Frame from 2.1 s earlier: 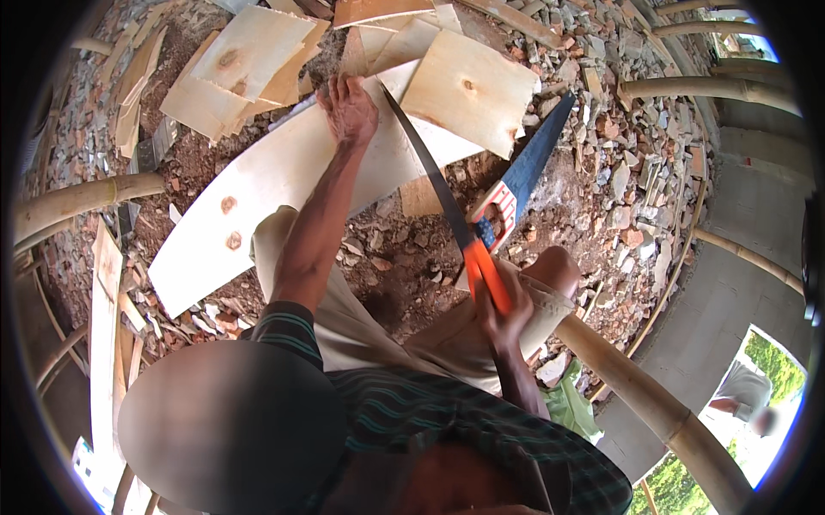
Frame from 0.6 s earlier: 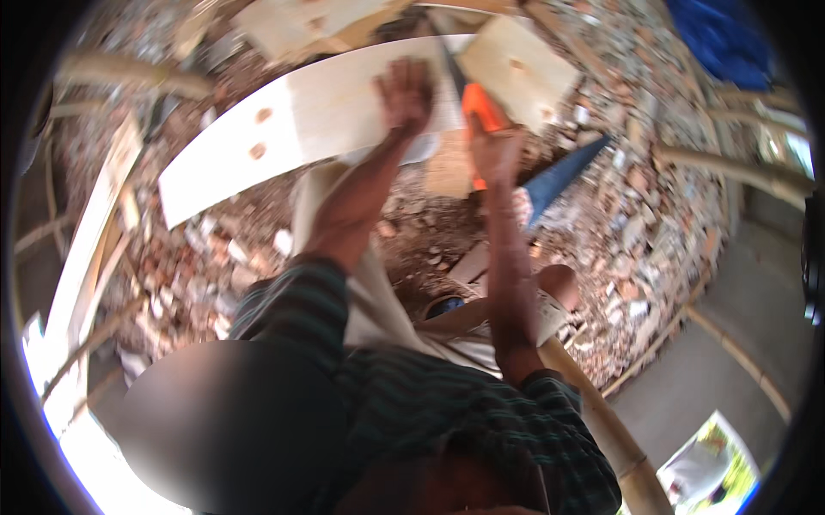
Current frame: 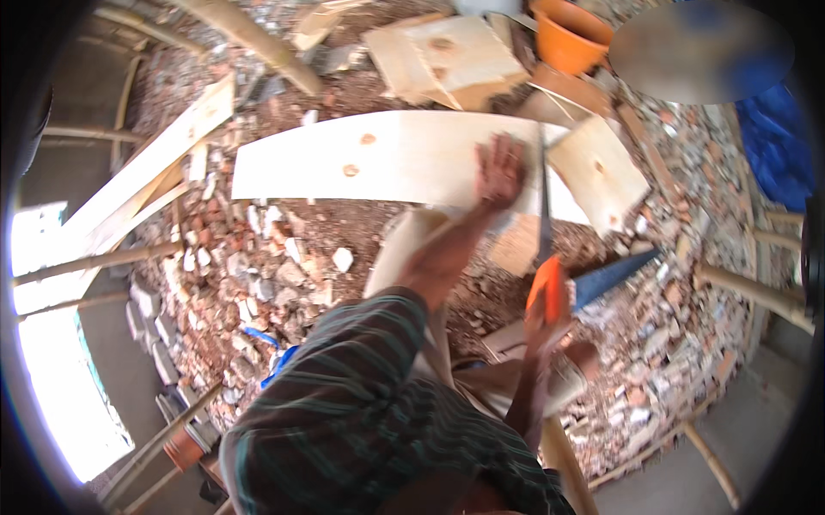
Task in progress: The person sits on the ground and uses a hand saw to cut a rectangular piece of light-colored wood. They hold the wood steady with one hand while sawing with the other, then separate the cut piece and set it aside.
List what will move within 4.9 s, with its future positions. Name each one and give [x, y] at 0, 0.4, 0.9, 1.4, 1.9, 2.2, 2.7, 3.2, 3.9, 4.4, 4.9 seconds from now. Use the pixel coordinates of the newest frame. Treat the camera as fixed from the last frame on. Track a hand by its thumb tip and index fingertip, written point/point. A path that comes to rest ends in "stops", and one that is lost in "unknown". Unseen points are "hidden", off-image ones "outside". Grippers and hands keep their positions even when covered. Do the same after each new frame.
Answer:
orange-handled hand saw: [547, 245] [546, 209] [541, 253] [537, 272] [537, 302] [546, 212] [538, 271] [537, 300] [544, 206] [540, 237] [537, 271]
long light wooden board: [412, 157] [440, 160] stops
right hand: [544, 282]/[558, 264] [546, 260]/[560, 239] [542, 290]/[555, 269] [542, 299]/[556, 280] [543, 317]/[559, 295] [546, 256]/[560, 236] [544, 297]/[558, 277] [543, 321]/[558, 299] [541, 254]/[554, 232] [538, 283]/[552, 265] [539, 306]/[554, 285]

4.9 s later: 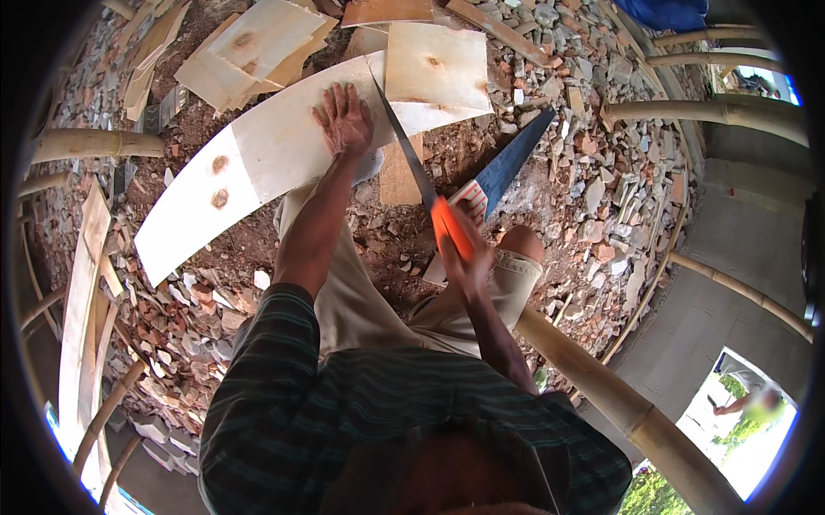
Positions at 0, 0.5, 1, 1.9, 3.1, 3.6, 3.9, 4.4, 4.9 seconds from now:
orange-handled hand saw: [427, 191] [442, 233] [477, 160] [478, 119] stops
long light wooden board: [278, 144] [279, 144] [262, 153] [262, 153] [245, 175] stops
square wood piece with a small knot: [437, 66] [437, 66] [437, 66] [419, 64] [320, 127] [329, 112] [328, 117] [328, 114] [320, 105]
left hand: [364, 106]/[351, 85] [364, 106]/[350, 85] [361, 105]/[350, 87] [357, 104]/[346, 85] [275, 108]/[260, 93] [270, 102]/[262, 87] [266, 105]/[268, 91] [268, 103]/[266, 86] [263, 107]/[260, 89]
right hand: [442, 222]/[445, 195] [450, 245]/[452, 216] [482, 214]/[499, 194] [441, 109]/[440, 109] [384, 137]/[385, 145] [385, 134]/[386, 142] [390, 135]/[388, 141] [386, 133]/[385, 139] [405, 120]/[403, 126]

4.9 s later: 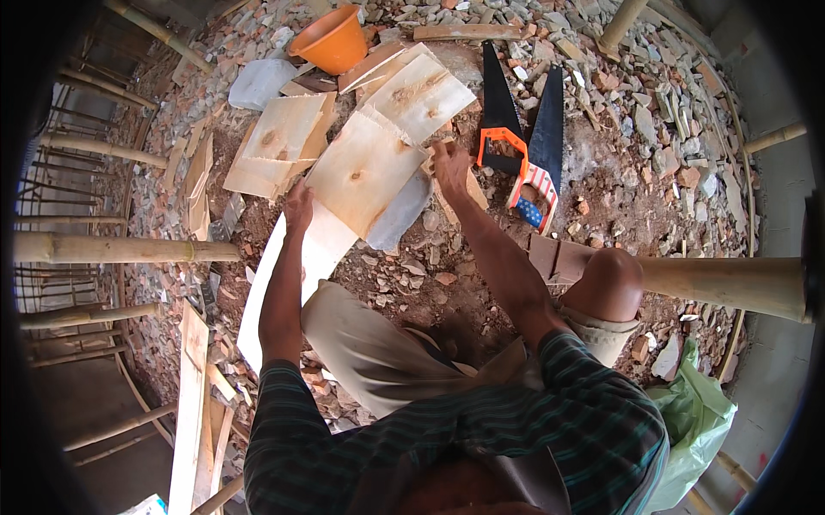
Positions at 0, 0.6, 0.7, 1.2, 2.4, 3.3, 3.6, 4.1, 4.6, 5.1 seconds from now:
long light wooden board: [318, 245] [318, 245] [318, 245] [318, 245] [318, 245] [322, 223] [325, 216] stops
square wood piece with a small knot: [363, 171] [362, 177] [364, 177] [365, 173] [369, 163] [428, 111] stops
square wood piece with brown streaked knots: [420, 95] [455, 92] [460, 90] [390, 75] stops
left hand: [312, 189]/[303, 176] [323, 202]/[307, 190] [325, 200]/[308, 190] [325, 197]/[301, 183] [330, 178]/[318, 171] [385, 124]/[360, 115] [383, 125]/[366, 114] stops
right hand: [434, 142]/[437, 149] [501, 106]/[498, 107] [508, 111]/[506, 111] [430, 123]/[430, 130] [427, 142]/[431, 142] [495, 99]/[493, 100] [495, 104]/[491, 103] [512, 189]/[526, 178] [514, 209]/[531, 197] [543, 172]/[556, 181]

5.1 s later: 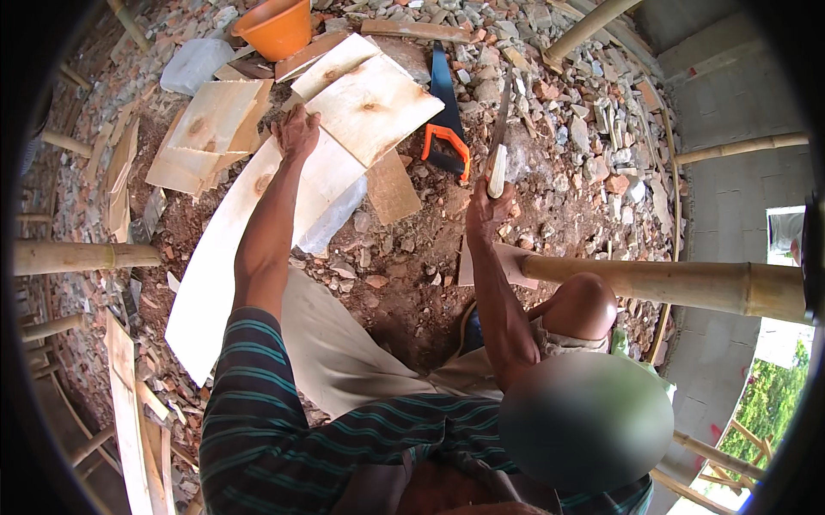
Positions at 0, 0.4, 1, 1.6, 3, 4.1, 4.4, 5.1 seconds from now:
orange-handled hand saw: [445, 118] [445, 118] [445, 118] [445, 118] [368, 163] [371, 170] stops
hand saw with flag-pattern handle: [498, 148] [470, 98] [388, 146] [521, 110] [519, 153] stops
left hand: [318, 114]/[303, 106] [315, 112]/[290, 99] [299, 120]/[294, 111] [301, 121]/[296, 111] [304, 120]/[296, 111] [310, 118]/[299, 113] [307, 123]/[296, 109] [300, 120]/[295, 112]
right hand: [482, 176]/[493, 185] [472, 166]/[479, 169] [435, 200]/[434, 194] [492, 149]/[503, 149] [404, 200]/[418, 213] [396, 200]/[415, 213] stops

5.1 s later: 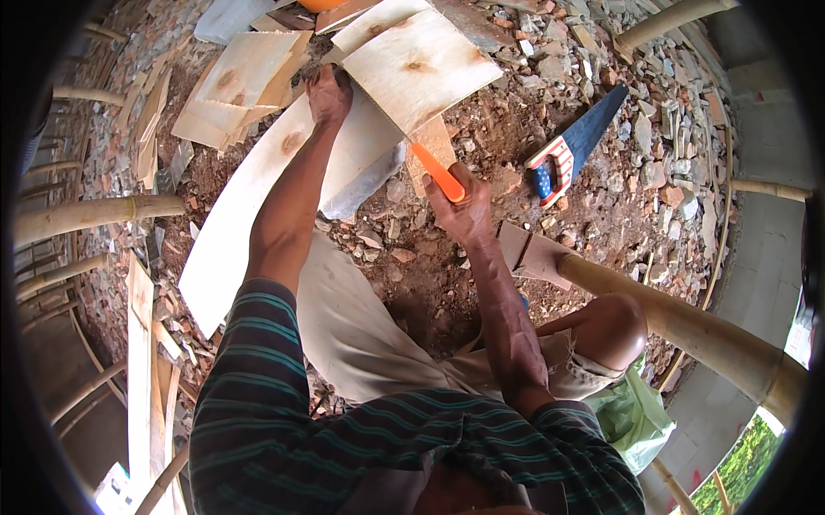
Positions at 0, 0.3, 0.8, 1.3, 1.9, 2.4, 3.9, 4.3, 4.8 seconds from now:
orange-handled hand saw: [410, 139] [410, 139] [426, 157] [428, 149] [420, 132] [407, 123] [410, 117] [405, 121] [419, 125]
long light wooden board: [267, 178] [268, 172] [267, 176] [272, 183] [271, 188] [277, 184] [278, 189] [279, 187] [283, 182]
right hand: [429, 180]/[445, 191] [429, 175]/[445, 189] [446, 189]/[456, 198] [452, 180]/[462, 190] [451, 171]/[460, 167] [430, 150]/[430, 128] [441, 160]/[442, 146] [425, 164]/[428, 144] [451, 172]/[453, 151]

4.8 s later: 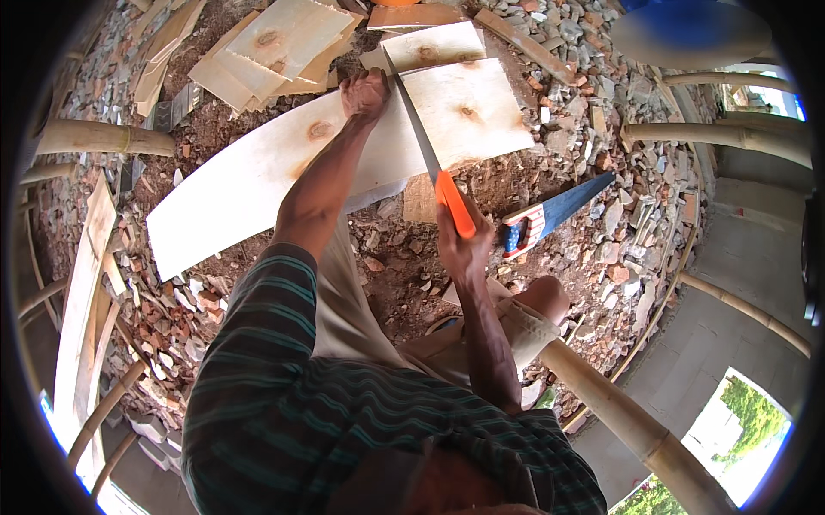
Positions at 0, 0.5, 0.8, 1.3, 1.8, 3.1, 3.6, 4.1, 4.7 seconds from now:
orange-handled hand saw: [432, 162] [437, 165] [417, 117] [423, 127] [436, 173] [429, 149] [437, 188] [450, 225] [432, 176]
right hand: [450, 222]/[457, 204] [452, 206]/[458, 189] [435, 180]/[436, 173] [439, 175]/[439, 169] [450, 216]/[456, 196] [443, 194]/[444, 184] [451, 231]/[453, 215] [461, 255]/[465, 238] [444, 223]/[449, 203]

